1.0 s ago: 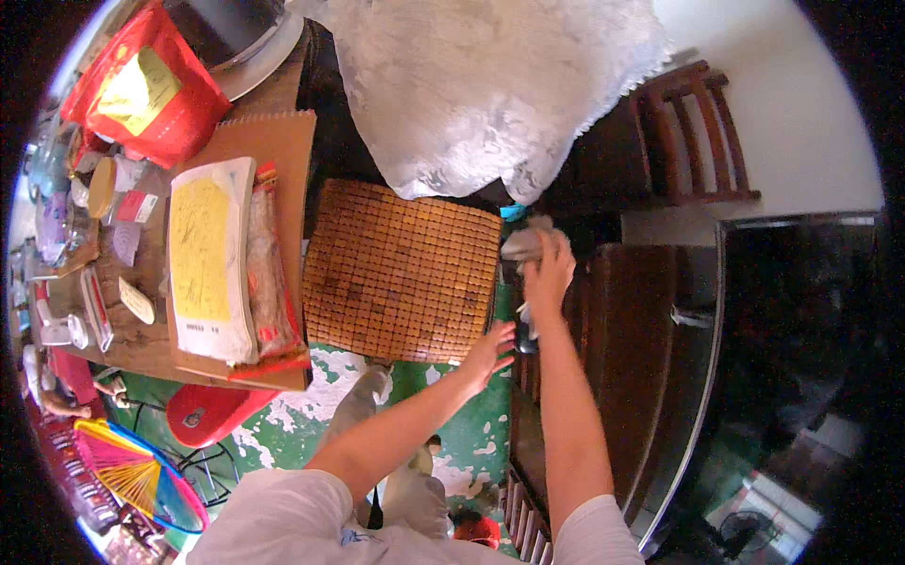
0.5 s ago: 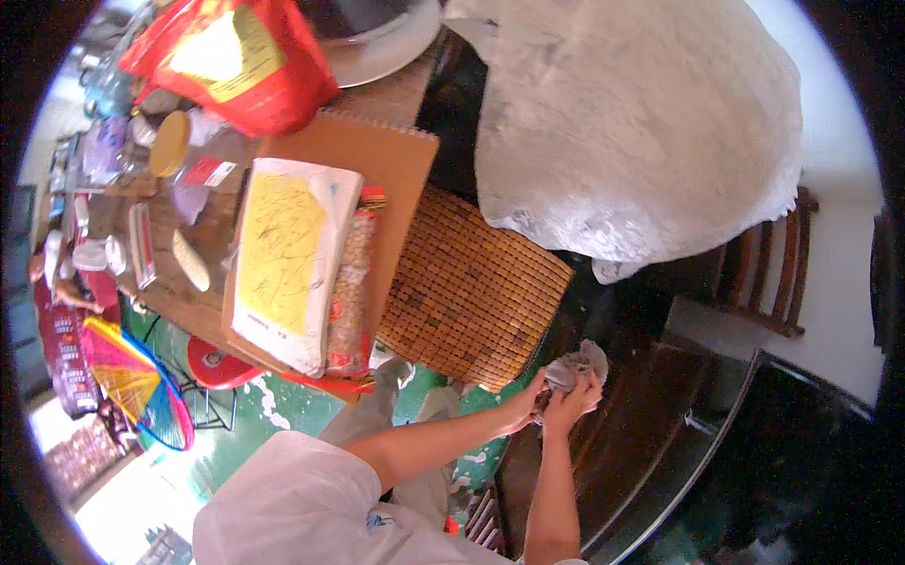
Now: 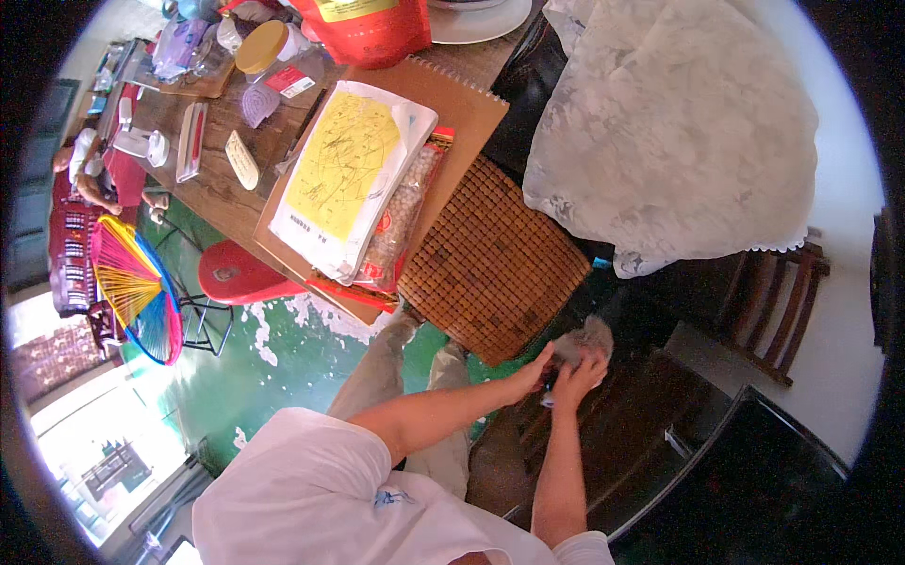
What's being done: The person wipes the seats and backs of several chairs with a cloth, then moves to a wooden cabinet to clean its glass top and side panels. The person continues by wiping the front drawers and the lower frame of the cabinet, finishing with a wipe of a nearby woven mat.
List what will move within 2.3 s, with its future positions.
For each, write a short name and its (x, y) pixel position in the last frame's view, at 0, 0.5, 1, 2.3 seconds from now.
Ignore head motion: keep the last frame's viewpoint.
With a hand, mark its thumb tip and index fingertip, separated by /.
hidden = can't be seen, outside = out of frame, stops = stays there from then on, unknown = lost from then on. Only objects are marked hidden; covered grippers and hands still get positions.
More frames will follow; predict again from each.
gray cleaning cloth: (583, 345) (491, 296) (485, 178) (466, 272)
left hand: (544, 342)/(552, 357) (431, 315)/(422, 286) (440, 316)/(431, 281) (418, 271)/(406, 250)
right hand: (571, 362)/(584, 350) (495, 315)/(506, 300) (477, 201)/(476, 185) (493, 329)/(510, 320)

